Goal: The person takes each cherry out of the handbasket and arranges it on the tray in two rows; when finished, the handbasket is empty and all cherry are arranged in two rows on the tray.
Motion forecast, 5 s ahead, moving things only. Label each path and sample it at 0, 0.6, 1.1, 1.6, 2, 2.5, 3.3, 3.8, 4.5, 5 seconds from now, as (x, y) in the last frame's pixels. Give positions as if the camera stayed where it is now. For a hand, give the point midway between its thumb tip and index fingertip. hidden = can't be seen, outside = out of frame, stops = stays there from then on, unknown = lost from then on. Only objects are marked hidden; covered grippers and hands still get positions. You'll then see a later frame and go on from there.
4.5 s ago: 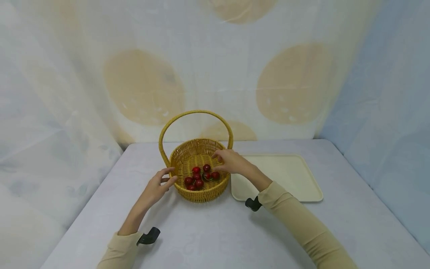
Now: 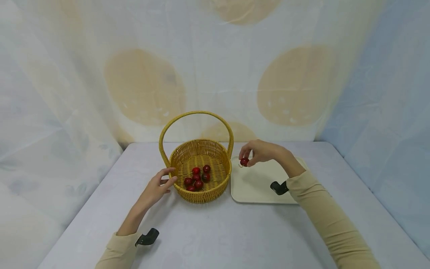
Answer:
right hand: (245, 163) (247, 164) (242, 163) (241, 162) (241, 162) (243, 158) (241, 160) (230, 164) (224, 164) (213, 168)

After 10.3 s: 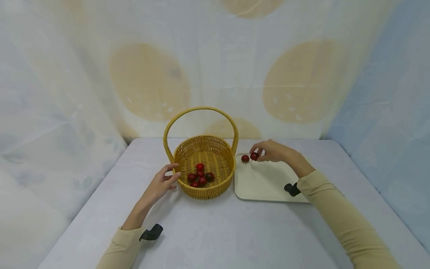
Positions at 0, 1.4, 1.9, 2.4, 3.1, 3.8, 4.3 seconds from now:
right hand: (255, 157) (253, 159) (253, 158) (255, 157) (253, 159) (236, 162) (222, 166)

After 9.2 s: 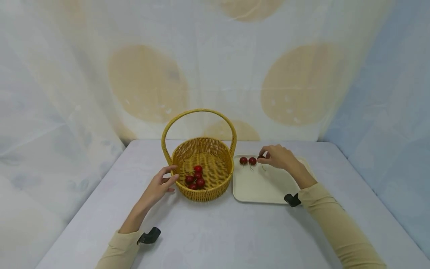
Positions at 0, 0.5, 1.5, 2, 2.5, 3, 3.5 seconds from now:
right hand: (259, 159) (259, 159) (260, 157) (254, 154) (237, 157) (223, 161) (212, 163)

